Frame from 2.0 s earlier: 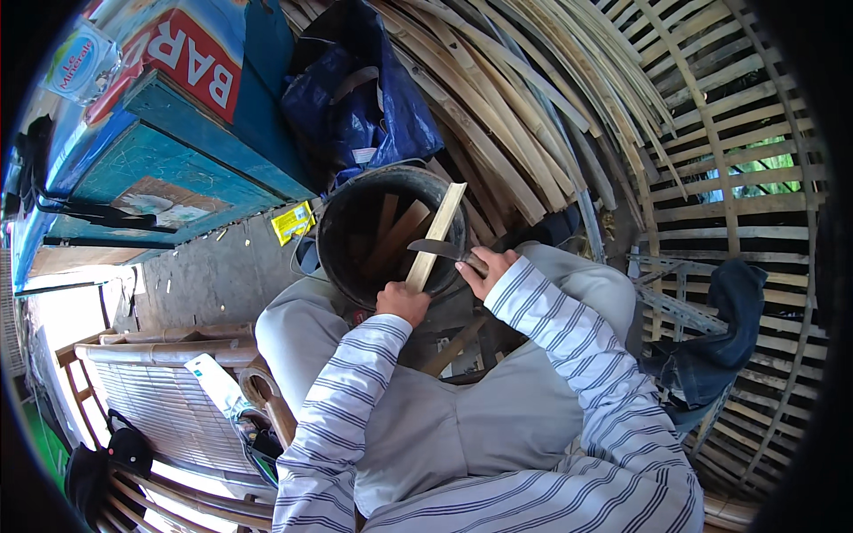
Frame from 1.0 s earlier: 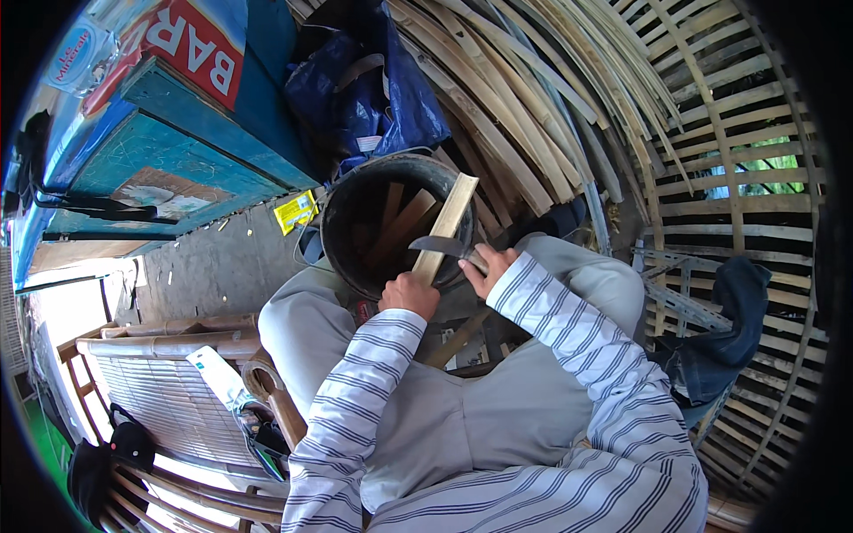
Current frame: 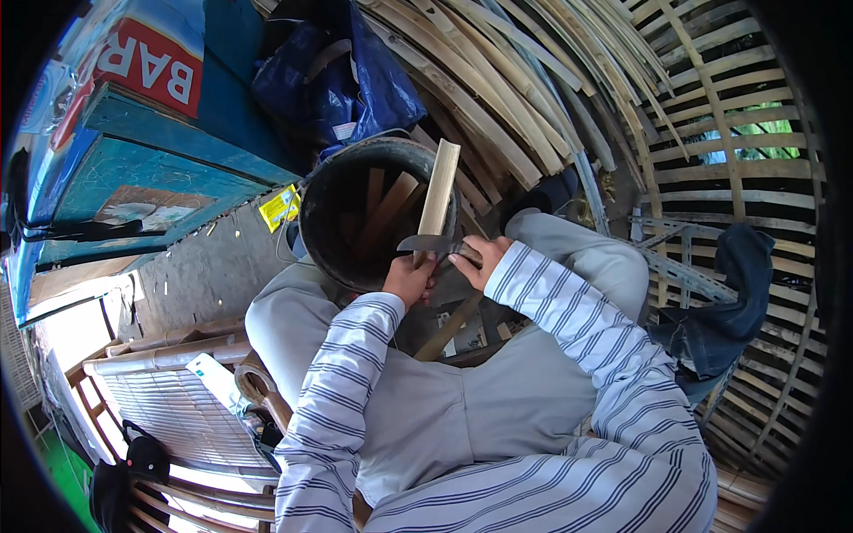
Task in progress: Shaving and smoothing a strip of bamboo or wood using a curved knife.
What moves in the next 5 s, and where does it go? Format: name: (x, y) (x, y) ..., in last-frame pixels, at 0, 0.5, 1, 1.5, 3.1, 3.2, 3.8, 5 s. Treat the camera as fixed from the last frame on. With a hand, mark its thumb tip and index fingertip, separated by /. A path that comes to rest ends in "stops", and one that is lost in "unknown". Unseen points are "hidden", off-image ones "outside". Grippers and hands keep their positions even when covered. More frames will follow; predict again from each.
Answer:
curved knife: (446, 245) (448, 226) (445, 235) (432, 240) (446, 202) (442, 203) (436, 228) (446, 207)
right hand: (454, 259)/(467, 241) (456, 241)/(474, 233) (450, 255)/(469, 243) (442, 258)/(466, 248) (451, 225)/(473, 223) (448, 224)/(471, 222) (445, 242)/(469, 236) (448, 227)/(471, 222)

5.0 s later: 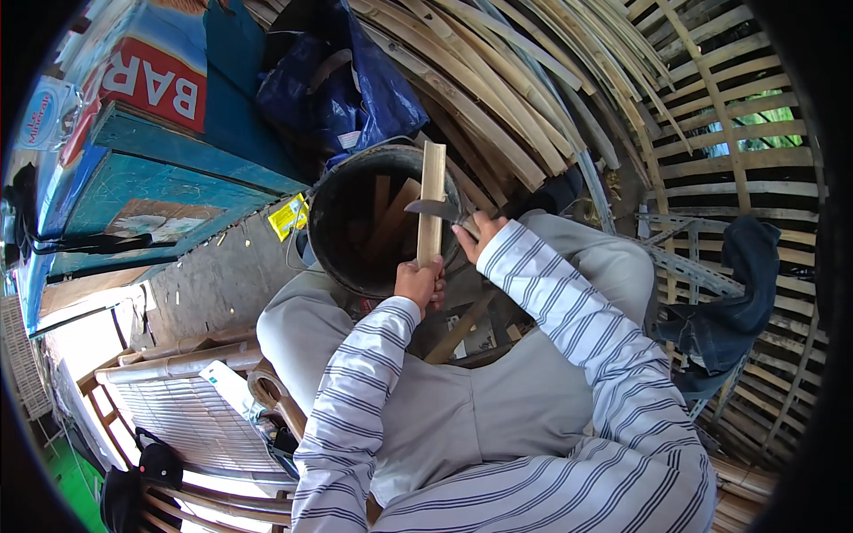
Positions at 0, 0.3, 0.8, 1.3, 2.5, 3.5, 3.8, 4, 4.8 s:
curved knife: (449, 212) (446, 223) (427, 239) (438, 205) (446, 213) (459, 185) (439, 219) (461, 189) (448, 200)
right hand: (452, 232)/(474, 226) (453, 231)/(474, 227) (445, 239)/(467, 232) (447, 228)/(468, 220) (467, 242)/(462, 210) (471, 217)/(468, 187) (460, 247)/(453, 214) (469, 218)/(467, 190) (467, 222)/(461, 194)

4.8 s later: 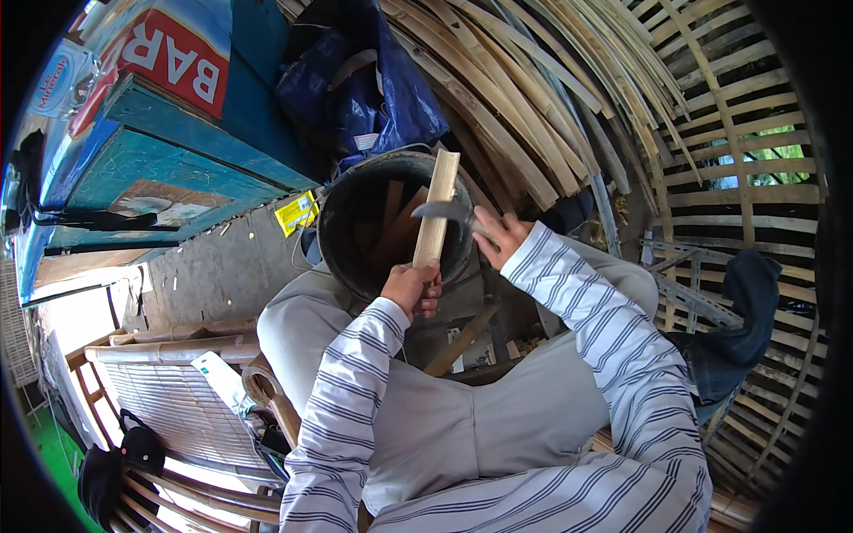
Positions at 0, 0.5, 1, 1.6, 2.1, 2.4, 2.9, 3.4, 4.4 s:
curved knife: (462, 213) (447, 220) (446, 248) (467, 187) (454, 210) (465, 217) (457, 212) (436, 238) (460, 203)
right hand: (480, 237)/(477, 209) (469, 248)/(466, 219) (473, 266)/(465, 234) (484, 215)/(485, 188) (476, 233)/(476, 204) (486, 237)/(481, 206) (481, 226)/(482, 197) (461, 250)/(457, 219) (483, 214)/(485, 189)

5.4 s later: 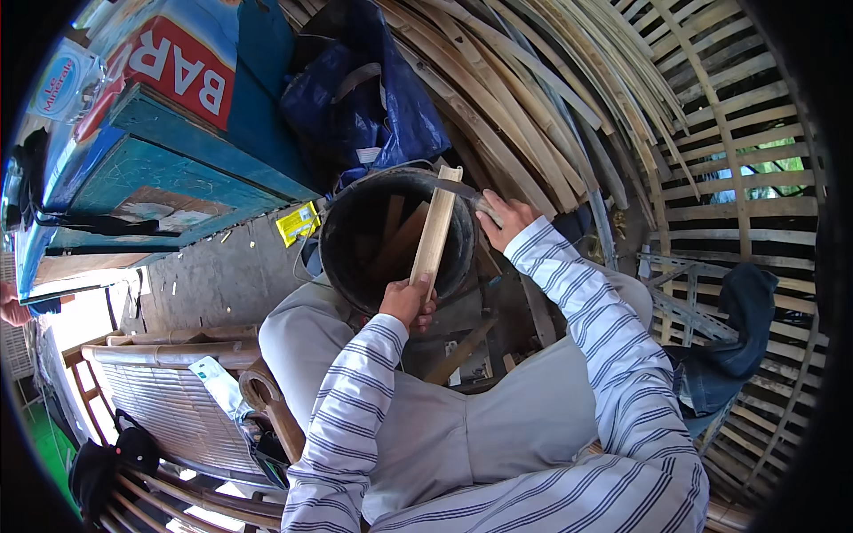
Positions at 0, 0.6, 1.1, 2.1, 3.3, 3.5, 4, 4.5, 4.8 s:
curved knife: (473, 197) (450, 234) (442, 246) (473, 271) (486, 194) (518, 201) (491, 186) (530, 197) (455, 219)
left hand: (424, 273)/(428, 294) (421, 276)/(424, 297) (422, 275)/(425, 295) (427, 266)/(431, 287) (435, 262)/(437, 282) (424, 260)/(430, 280) (427, 264)/(424, 277) (431, 269)/(425, 276) (418, 267)/(410, 274)
right hand: (479, 220)/(483, 193) (470, 247)/(469, 218) (465, 261)/(464, 232) (489, 294)/(502, 267) (493, 207)/(507, 197) (501, 202)/(515, 194) (496, 200)/(508, 189) (522, 199)/(533, 201) (467, 236)/(476, 220)

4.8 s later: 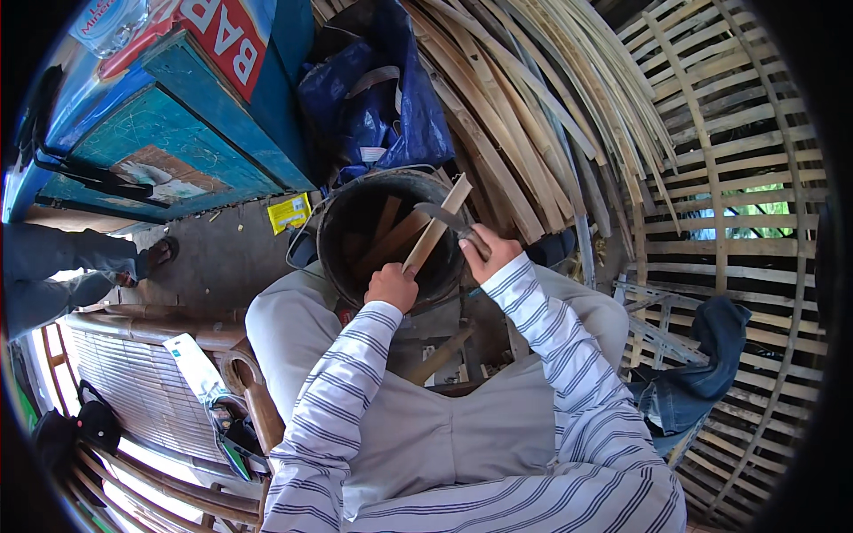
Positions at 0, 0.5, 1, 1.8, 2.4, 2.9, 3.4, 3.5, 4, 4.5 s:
short bamboo strip: (436, 228) (443, 226) (443, 230) (434, 176) (466, 201) (427, 241) (416, 222) (426, 226) (431, 221) (437, 217)
curved knife: (457, 224) (484, 207) (554, 183) (514, 202) (500, 189) (441, 239) (525, 185) (522, 190) (452, 250) (462, 234)
left hand: (415, 266)/(404, 273) (419, 268)/(410, 275) (412, 277)/(403, 282) (430, 239)/(431, 254) (440, 249)/(430, 235) (397, 253)/(411, 204) (417, 258)/(412, 263) (423, 253)/(426, 263) stops
right hand: (468, 241)/(477, 228) (484, 223)/(496, 212) (545, 191)/(546, 198) (473, 219)/(483, 227) (464, 226)/(474, 213) (461, 254)/(463, 234) (500, 208)/(517, 213) (507, 208)/(517, 215) (460, 267)/(473, 255) (466, 250)/(482, 246)

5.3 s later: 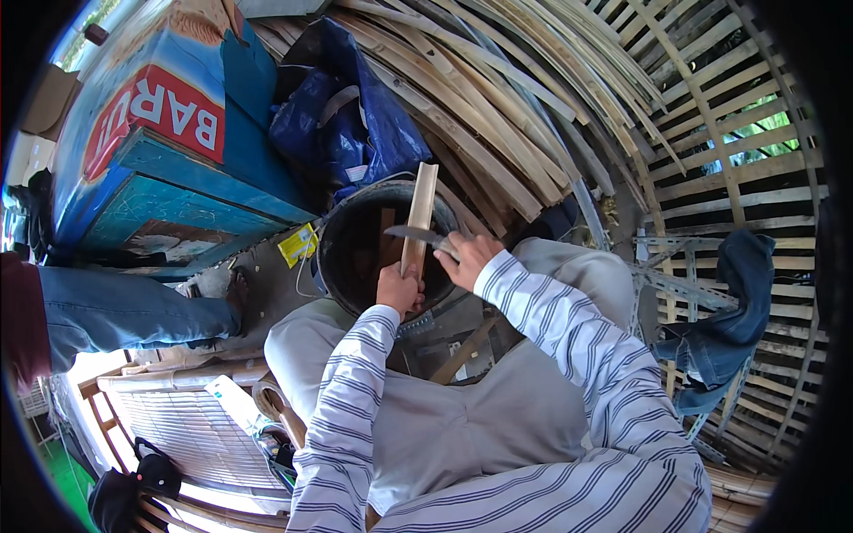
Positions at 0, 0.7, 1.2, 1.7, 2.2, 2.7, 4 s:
curved knife: (433, 239) (423, 246) (451, 212) (444, 221) (440, 236) (442, 214) (446, 210)
right hand: (443, 254)/(457, 242) (437, 255)/(451, 238) (458, 225)/(473, 215) (450, 241)/(464, 225) (450, 251)/(464, 237) (447, 232)/(464, 221) (456, 226)/(469, 215)

